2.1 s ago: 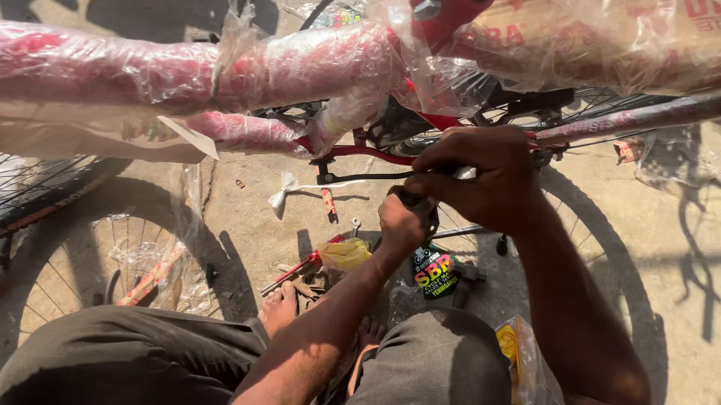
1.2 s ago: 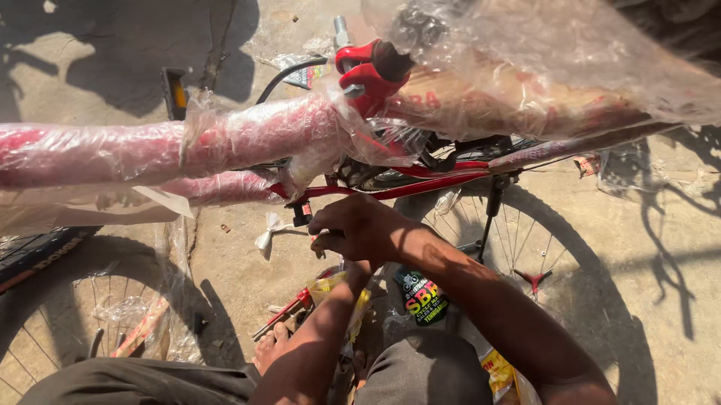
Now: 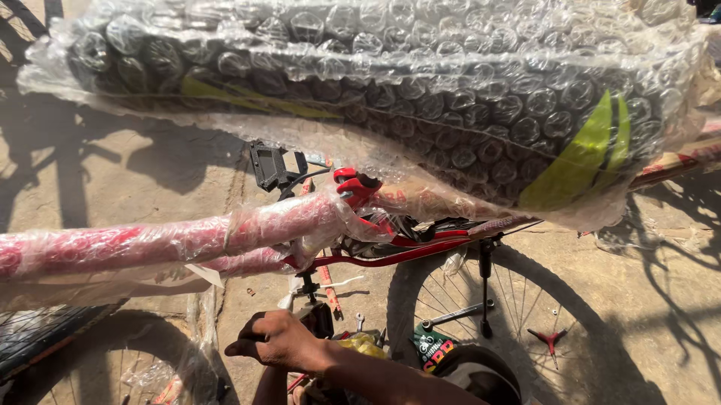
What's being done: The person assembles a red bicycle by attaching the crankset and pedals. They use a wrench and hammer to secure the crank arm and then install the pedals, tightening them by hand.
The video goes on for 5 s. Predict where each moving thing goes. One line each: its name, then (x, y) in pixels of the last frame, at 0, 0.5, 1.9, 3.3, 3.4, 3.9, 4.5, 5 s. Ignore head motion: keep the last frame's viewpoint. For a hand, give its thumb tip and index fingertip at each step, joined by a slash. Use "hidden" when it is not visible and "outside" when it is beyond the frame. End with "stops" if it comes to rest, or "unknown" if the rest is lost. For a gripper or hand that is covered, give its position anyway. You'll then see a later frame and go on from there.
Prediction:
large flat steel wrench: hidden hidden (342, 304) hidden hidden (317, 295) hidden hidden
black pedal with orange reflectors: (319, 321) (307, 296) (316, 316) hidden hidden (360, 286) (346, 287) (337, 287)
black crank arm: (310, 290) (300, 270) (288, 281) (290, 268) (290, 276) (318, 277) (307, 273) (299, 270)
black pedal with orange reflectors: (268, 165) (254, 123) hidden (278, 127) hidden hidden hidden (180, 160)
left hand: (286, 287)/(270, 286) (313, 295)/(279, 292) (317, 316)/(320, 309) (296, 299)/(286, 295) (263, 311)/(252, 310) (328, 300)/(325, 297) (318, 308)/(320, 302) (355, 296)/(343, 296)
right hand: (248, 345)/(246, 339) (297, 265)/(298, 230) (401, 254)/(396, 242) (249, 316)/(250, 309) (230, 323)/(230, 315) (217, 349)/(220, 335) (227, 361)/(232, 342) (300, 265)/(302, 257)

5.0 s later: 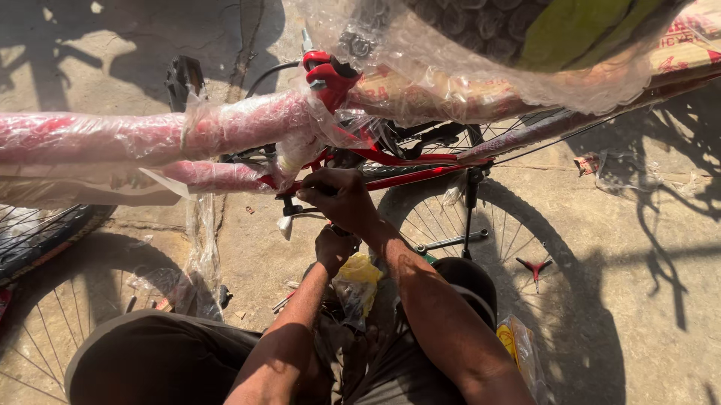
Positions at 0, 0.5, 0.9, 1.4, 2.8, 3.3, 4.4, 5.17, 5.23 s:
large flat steel wrench: hidden hidden (324, 217) hidden hidden (323, 236) (331, 222) stops
black pedal with orange reflectors: (341, 231) (345, 229) (348, 228) (264, 257) (379, 235) (379, 235) (367, 220) (371, 225) (374, 221)
black crank arm: (304, 210) (314, 210) (322, 209) (277, 221) hidden (329, 208) stops
black pedal with orange reflectors: (185, 81) (210, 96) (202, 84) (314, 57) hidden hidden (180, 105) stops
left hand: (359, 240)/(347, 240) (344, 219)/(335, 218) (355, 222)/(346, 220) (265, 255)/(256, 256) (353, 232)/(359, 238) (305, 234)/(315, 247) (313, 247)/(312, 239) (320, 240)/(315, 231) (318, 240)/(313, 232)
right hand: (309, 198)/(311, 191) (289, 224)/(295, 219) (244, 241)/(254, 227) (279, 224)/(282, 215) (241, 287)/(257, 255) (265, 288)/(279, 274) (362, 232)/(379, 215) (357, 243)/(380, 217) (359, 241)/(381, 215)

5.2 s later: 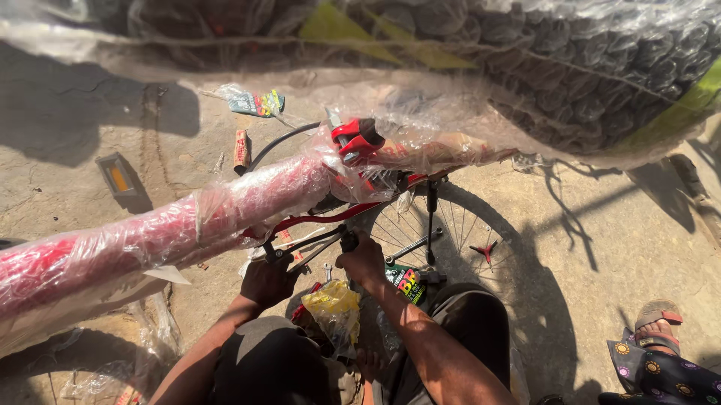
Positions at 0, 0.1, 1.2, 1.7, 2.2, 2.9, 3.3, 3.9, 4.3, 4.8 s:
large flat steel wrench: (311, 254) (312, 251) (307, 245) (310, 243) (298, 247) (244, 301) (232, 292) (231, 316) stops
crumpled yellow and clear plastic bag: (332, 309) (332, 309) (332, 309) (332, 309) (332, 309) (279, 315) (271, 287) (278, 315) stops
left hand: (300, 269)/(293, 261) (298, 269)/(290, 263) (280, 263)/(279, 250) (288, 255)/(294, 249) (271, 265)/(270, 265) (276, 307)/(271, 299) (226, 317)/(225, 314) unknown
right hand: (339, 263)/(355, 231) (341, 260)/(355, 230) (342, 257)/(347, 241) (345, 246)/(351, 233) (334, 253)/(347, 231) (294, 327)/(283, 315) (300, 292)/(299, 279) (263, 256)/(246, 250) (253, 279)/(243, 267) (284, 279)/(286, 266)

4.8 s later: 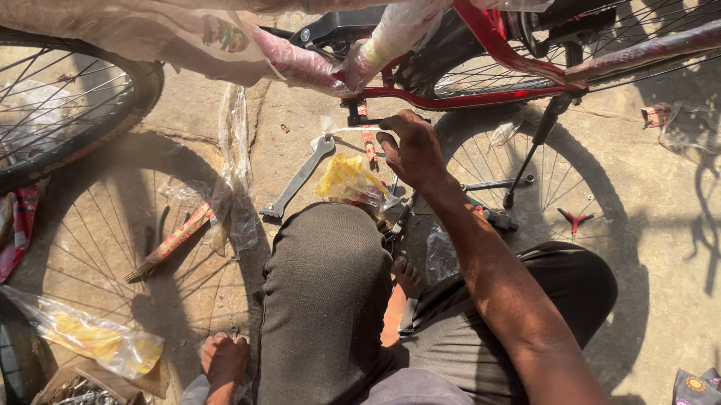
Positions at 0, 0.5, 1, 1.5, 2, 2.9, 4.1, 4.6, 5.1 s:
small steel spanner: (234, 333) (228, 314) (219, 287) (424, 153) (460, 113) hidden (458, 106) hidden hidden
left hand: (241, 338)/(231, 343) (237, 335)/(222, 337) (222, 273)/(224, 274) (388, 148)/(377, 139) (419, 115)/(414, 122) (401, 73)/(398, 75) (398, 83)/(395, 73) (407, 67)/(406, 72) (411, 81)/(409, 76)
right hand: (378, 138)/(384, 126) (392, 152)/(398, 142) (375, 166)/(378, 154) (380, 141)/(380, 119) (417, 135)/(417, 129) (423, 112)/(427, 93) (419, 118)/(426, 93) (423, 114)/(430, 91) (425, 114)/(431, 90)

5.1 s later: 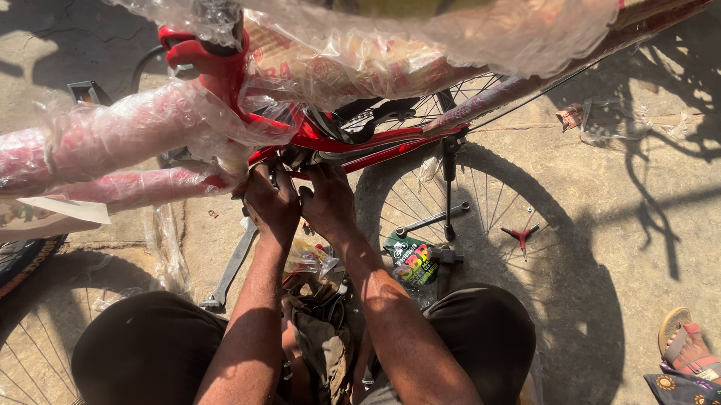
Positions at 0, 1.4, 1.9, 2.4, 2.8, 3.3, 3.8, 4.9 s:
black pedal with orange reflectors: (328, 223) (328, 223) (328, 223) (328, 223) (328, 223) (328, 223) hidden (353, 207)
small steel spanner: hidden hidden (295, 199) (270, 179) (270, 159) hidden hidden (438, 199)
left hand: (278, 166)/(276, 160) (284, 175)/(280, 166) (272, 161)/(264, 152) (288, 172)/(273, 165) (270, 176)/(263, 156) (289, 181)/(281, 177) (288, 170)/(287, 168) (339, 194)/(337, 190)
right hand: (305, 190)/(302, 168) (304, 187)/(302, 169) (303, 188)/(300, 170) (275, 183)/(272, 166) (279, 169)/(275, 154) (271, 140)/(272, 132) (269, 144)/(271, 140) (455, 179)/(445, 172)

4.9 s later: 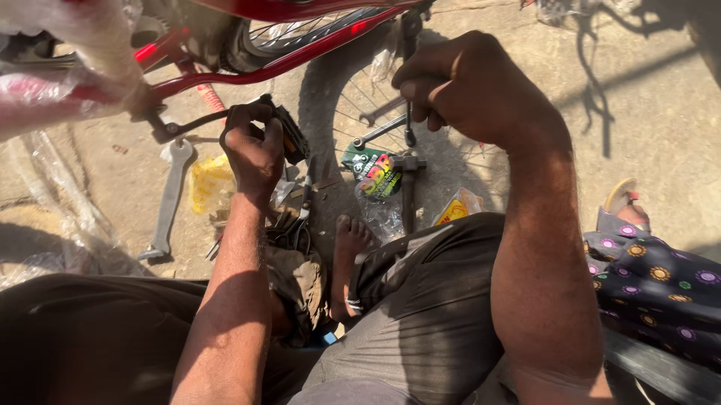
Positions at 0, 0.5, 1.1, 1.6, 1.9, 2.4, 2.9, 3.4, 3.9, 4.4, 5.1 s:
black pedal with orange reflectors: (290, 135) (275, 144) (255, 156) (255, 156) (255, 156) (255, 156) (255, 156) (255, 156) (255, 156) (255, 156) hidden
black crank arm: (201, 121) (188, 129) stops
dirty brown rag: (293, 276) (292, 255) (217, 177) (151, 198) stops
small steel spanner: (386, 108) (251, 151) (222, 123) (9, 113) outside (87, 214) (211, 154) (165, 160) hidden hidden (188, 108)
metal pliers: (22, 326) (22, 326) hidden hidden hidden (47, 329) (62, 325) (22, 264) (111, 156) (165, 150) (119, 100)
red-printed cardboard strip: outside outside outside outside (11, 357) (38, 334) (36, 361) (36, 361) hidden hidden hidden
left hand: (272, 122)/(268, 117) (315, 292)/(307, 285) (184, 157)/(164, 149) (68, 159)/(43, 135) outside (67, 329)/(51, 329) (80, 337)/(58, 344) (15, 305)/(22, 290) (137, 151)/(110, 138) (194, 175)/(201, 193) (118, 135)/(76, 118)
right hand: (405, 79)/(392, 73) (262, 134)/(257, 133) (224, 99)/(222, 86) (31, 99)/(42, 101) outside (109, 207)/(89, 193) (213, 150)/(215, 143) (182, 150)/(174, 142) (166, 161)/(157, 160) (193, 136)/(184, 129) (217, 114)/(208, 108)

